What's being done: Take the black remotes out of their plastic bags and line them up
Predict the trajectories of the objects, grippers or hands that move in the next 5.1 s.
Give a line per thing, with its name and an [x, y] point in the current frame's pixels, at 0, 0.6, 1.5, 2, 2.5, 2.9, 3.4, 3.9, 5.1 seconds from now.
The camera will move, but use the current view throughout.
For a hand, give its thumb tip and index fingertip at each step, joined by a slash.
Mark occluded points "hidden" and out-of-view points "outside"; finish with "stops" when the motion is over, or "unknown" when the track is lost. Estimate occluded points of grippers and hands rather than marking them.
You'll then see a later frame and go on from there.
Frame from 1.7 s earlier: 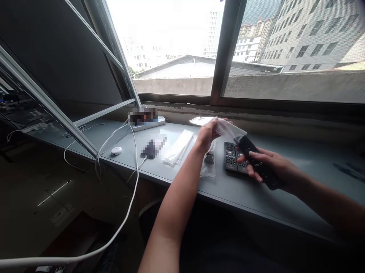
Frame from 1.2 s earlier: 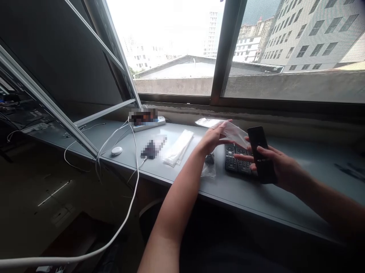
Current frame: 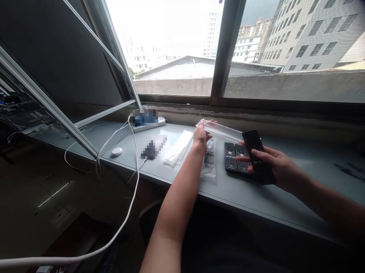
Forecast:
black remote control: [258, 156] [260, 155] [264, 157] [263, 156] [265, 158] [263, 158] [265, 159] [267, 157] [259, 162]
clear plastic bag: [221, 130] [225, 129] [225, 132] [227, 129] [224, 129] [224, 128] [224, 130] [187, 123] [179, 147]
left hand: [202, 120]/[214, 120] [222, 130]/[223, 127] [213, 120]/[217, 113] [218, 120]/[217, 119] [213, 124]/[211, 112] [212, 116]/[220, 115] [217, 125]/[218, 123] [186, 118]/[188, 115] [204, 124]/[197, 118]
right hand: [250, 152]/[241, 145] [251, 149]/[245, 143] [259, 147]/[244, 141] [259, 145]/[244, 142] [260, 144]/[246, 138] [261, 144]/[246, 143] [259, 144]/[246, 139] [263, 142]/[248, 140] [259, 147]/[240, 147]

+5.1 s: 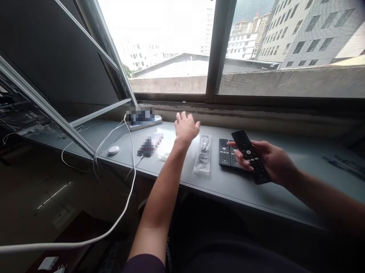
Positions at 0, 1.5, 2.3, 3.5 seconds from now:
black remote control: [250, 156] [245, 145] [245, 143] [241, 143]
left hand: [199, 121]/[192, 116] [214, 123]/[214, 131] [215, 125]/[214, 133] [216, 126]/[215, 134]
right hand: [250, 142]/[233, 142] [245, 138]/[235, 134] [244, 138]/[233, 136] [243, 140]/[232, 137]

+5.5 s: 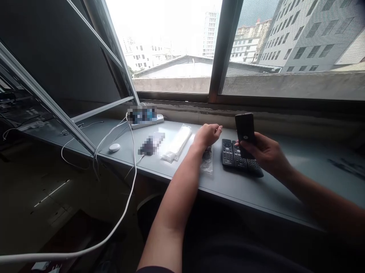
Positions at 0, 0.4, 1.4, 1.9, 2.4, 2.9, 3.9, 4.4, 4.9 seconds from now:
black remote control: [246, 136] [245, 140] [243, 138] [244, 145] [264, 142] [266, 156] [261, 159] [257, 160] [252, 166]
black remote control: [207, 157] [207, 157] [207, 157] [207, 157] [207, 157] [207, 157] [207, 157] [213, 153] [233, 145]
clear plastic bag: [207, 161] [207, 161] [207, 161] [207, 161] [207, 161] [207, 161] [207, 161] [214, 155] [235, 146]
black remote control: [228, 152] [228, 152] [228, 152] [228, 152] [228, 152] [228, 152] [228, 152] [221, 151] [215, 153]
black remote control: [240, 156] [240, 156] [240, 156] [240, 156] [240, 156] [240, 156] [240, 156] [230, 154] [226, 157]
black remote control: [254, 165] [254, 165] [254, 165] [254, 165] [254, 165] [254, 165] [254, 165] [242, 160] [238, 163]
left hand: [222, 127]/[219, 136] [222, 127]/[219, 136] [222, 128]/[219, 137] [221, 128]/[218, 137] [219, 128]/[217, 136] [210, 127]/[209, 132] [215, 139]/[207, 134] [213, 132]/[213, 128] [222, 124]/[223, 122]
right hand: [240, 143]/[239, 141] [247, 132]/[235, 139] [241, 141]/[240, 135] [239, 145]/[242, 142] [255, 135]/[255, 125] [256, 148]/[258, 140] [252, 144]/[254, 140] [232, 157]/[226, 146] [237, 143]/[229, 146]

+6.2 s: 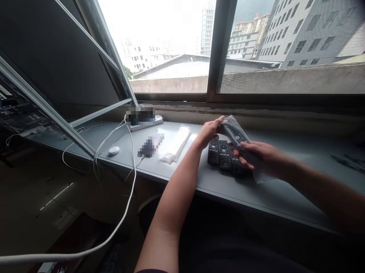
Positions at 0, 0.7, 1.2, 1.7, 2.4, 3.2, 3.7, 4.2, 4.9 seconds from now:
black remote control: [242, 145] [244, 145] [244, 144] [245, 146] [245, 146] [246, 149] [246, 148] [248, 150] [250, 150]
clear plastic bag: [242, 146] [243, 145] [243, 144] [243, 145] [242, 143] [241, 144] [238, 141] [238, 140] [234, 135]
left hand: [226, 116]/[228, 126] [229, 120]/[234, 127] [233, 119]/[231, 134] [239, 122]/[230, 138] [240, 123]/[233, 136] [237, 124]/[228, 134] [235, 123]/[228, 135] [236, 122]/[227, 138] [235, 122]/[227, 139]

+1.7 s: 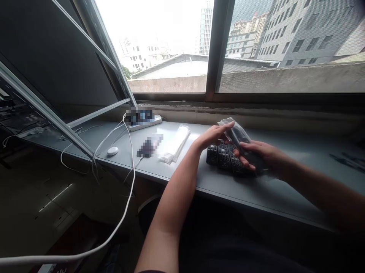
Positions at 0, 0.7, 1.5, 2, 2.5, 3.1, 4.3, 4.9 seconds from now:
black remote control: [244, 146] [244, 145] [245, 149] [245, 148] [247, 150] [248, 150] [252, 152] [259, 142]
clear plastic bag: [242, 145] [241, 143] [240, 143] [237, 140] [236, 140] [232, 135] [230, 131] [211, 121]
right hand: [238, 144]/[237, 153] [239, 144]/[237, 151] [237, 145]/[236, 154] [238, 144]/[236, 153] [238, 144]/[235, 153] [238, 144]/[235, 153] [239, 144]/[236, 153] [250, 133]/[243, 131]

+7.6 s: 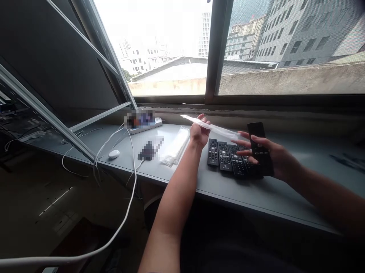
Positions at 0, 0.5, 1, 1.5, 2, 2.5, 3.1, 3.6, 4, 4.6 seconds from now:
black remote control: [261, 149] [259, 152] [259, 150] [259, 154] [262, 156] [261, 151] [260, 153] [259, 156] [258, 157] [257, 162]
clear plastic bag: [214, 130] [219, 134] [219, 127] [220, 133] [223, 135] [224, 134] [218, 133] [216, 134] [215, 136] [219, 137]
left hand: [202, 119]/[201, 113] [217, 118]/[215, 113] [216, 124]/[215, 118] [221, 122]/[223, 113] [225, 123]/[230, 116] [214, 113]/[224, 117] [218, 117]/[220, 116] [211, 118]/[216, 117] [206, 118]/[213, 118] [209, 119]/[218, 118]
right hand: [250, 138]/[240, 136] [251, 137]/[235, 139] [253, 133]/[238, 139] [248, 139]/[234, 145] [250, 143]/[234, 149] [251, 136]/[237, 140] [249, 140]/[233, 146] [246, 143]/[232, 151] [245, 146]/[231, 153] [242, 153]/[227, 157]

